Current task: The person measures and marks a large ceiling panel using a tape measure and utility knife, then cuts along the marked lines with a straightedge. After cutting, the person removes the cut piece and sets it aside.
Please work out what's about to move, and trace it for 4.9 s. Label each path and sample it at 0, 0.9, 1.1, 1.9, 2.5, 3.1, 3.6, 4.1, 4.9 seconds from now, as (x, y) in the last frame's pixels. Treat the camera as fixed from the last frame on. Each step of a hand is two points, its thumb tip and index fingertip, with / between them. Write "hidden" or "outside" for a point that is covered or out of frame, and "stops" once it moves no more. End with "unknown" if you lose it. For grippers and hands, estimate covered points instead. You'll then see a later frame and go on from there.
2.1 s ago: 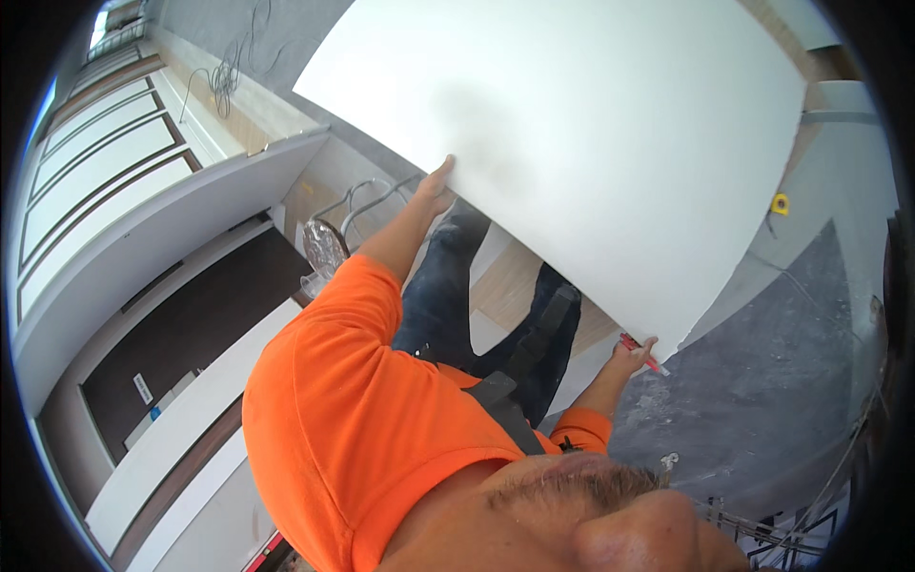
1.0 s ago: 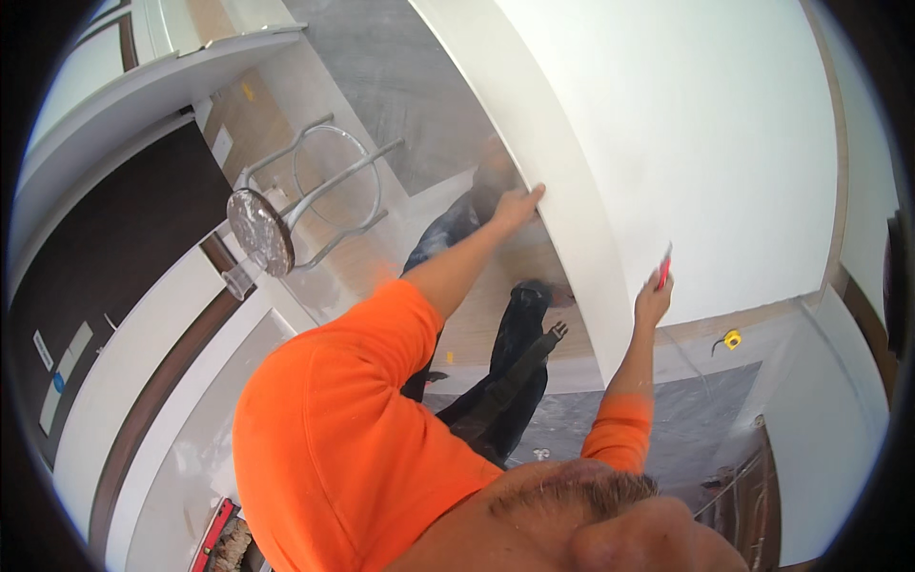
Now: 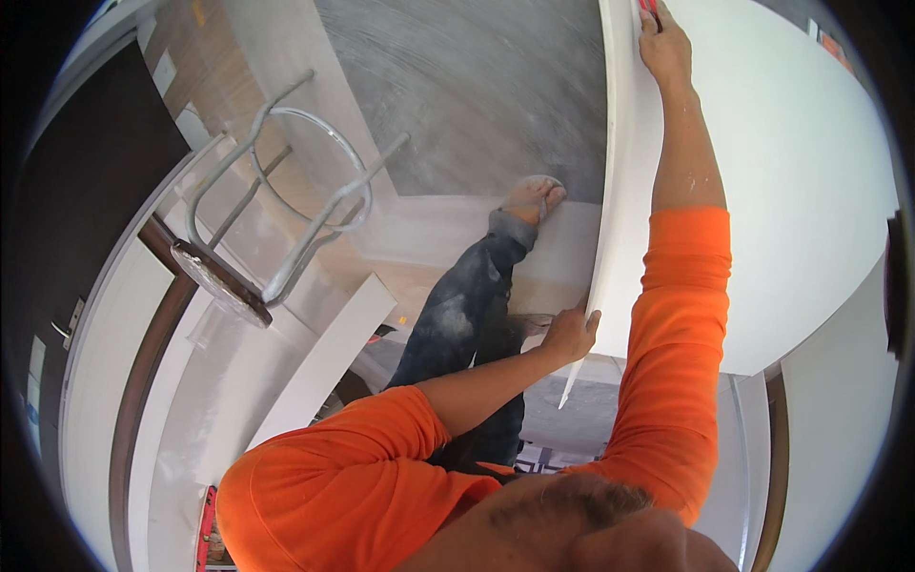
narrow ceiling panel strip with brown back: (618, 186) (577, 285) (574, 311) (580, 335) (574, 377) (579, 535) outside outside (277, 483)
red utility knife: (649, 10) (623, 249) (613, 284) (587, 348) (558, 434) (594, 570) outside outside (252, 528)
left hand: (598, 315)/(589, 291) (581, 344)/(575, 324) (581, 352)/(576, 333) (579, 362)/(572, 341) (552, 403)/(550, 379) (563, 545)/(580, 523) outside (346, 528)/(352, 527) (312, 440)/(307, 436)
right hand: (647, 10)/outside (624, 264)/(631, 247) (613, 300)/(619, 285) (590, 367)/(592, 358) (564, 435)/(554, 429) (599, 566)/(606, 559) outside outside (262, 526)/(251, 524)

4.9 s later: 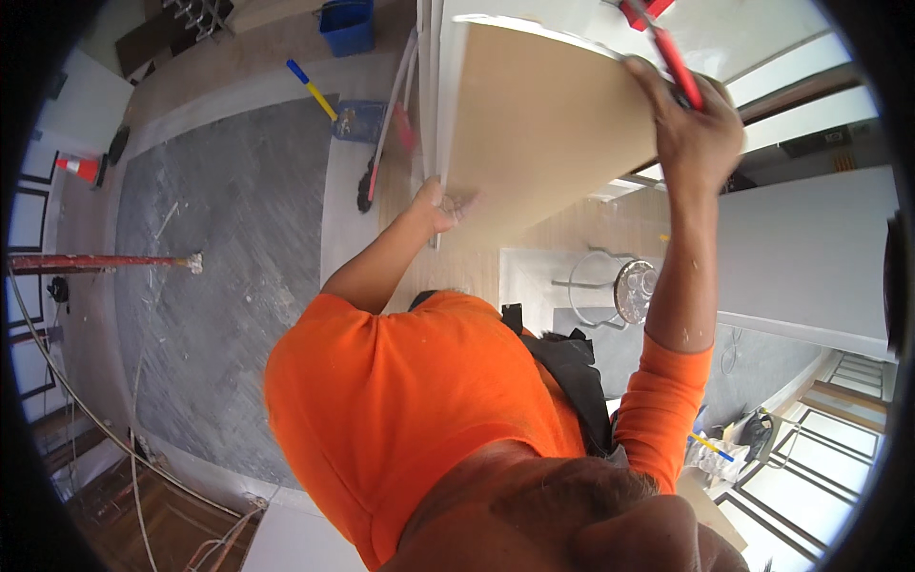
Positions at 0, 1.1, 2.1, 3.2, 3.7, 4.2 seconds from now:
narrow ceiling panel strip with brown back: (529, 129) (436, 76) hidden hidden hidden hidden
red utility knife: (675, 64) (424, 474) (379, 469) (308, 448) (302, 451) (356, 469)
left hand: (453, 176)/(471, 179) (503, 169)/(497, 186) (568, 404)/(566, 382) (486, 486)/(495, 472) (466, 519)/(477, 509) (479, 441)/(493, 422)
right hand: (635, 70)/(669, 76) (425, 468)/(412, 462) (377, 459)/(374, 456) (310, 438)/(307, 431) (302, 441)/(298, 435) (353, 461)/(347, 456)

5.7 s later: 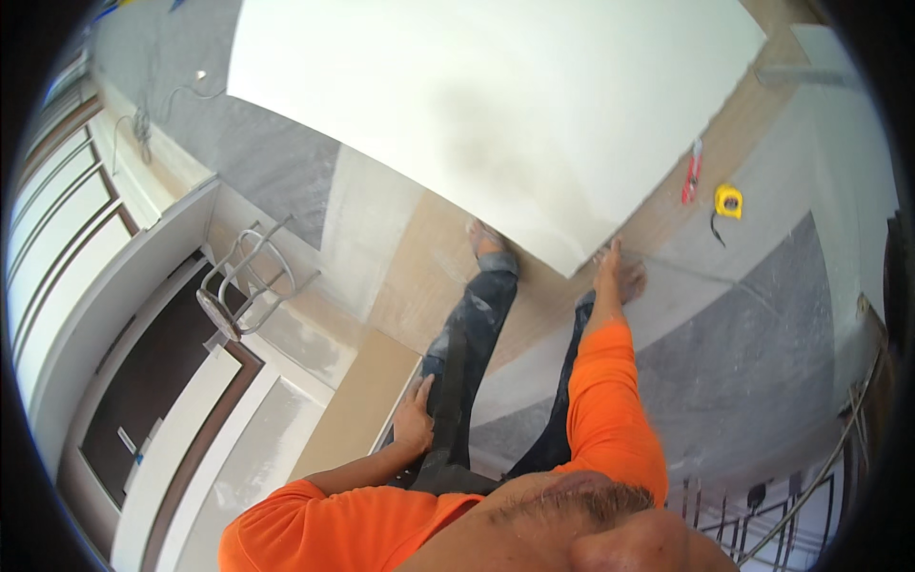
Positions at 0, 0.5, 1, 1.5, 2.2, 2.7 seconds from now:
large white ceiling panel: (493, 93) (476, 66) outside outside outside outside
left hand: (438, 408)/(430, 377) (449, 393)/(427, 360) (200, 231)/(270, 189) unknown
right hand: (615, 240)/(630, 268) (620, 275)/(643, 286) (733, 310)/(720, 312) (767, 344)/(758, 342) unknown

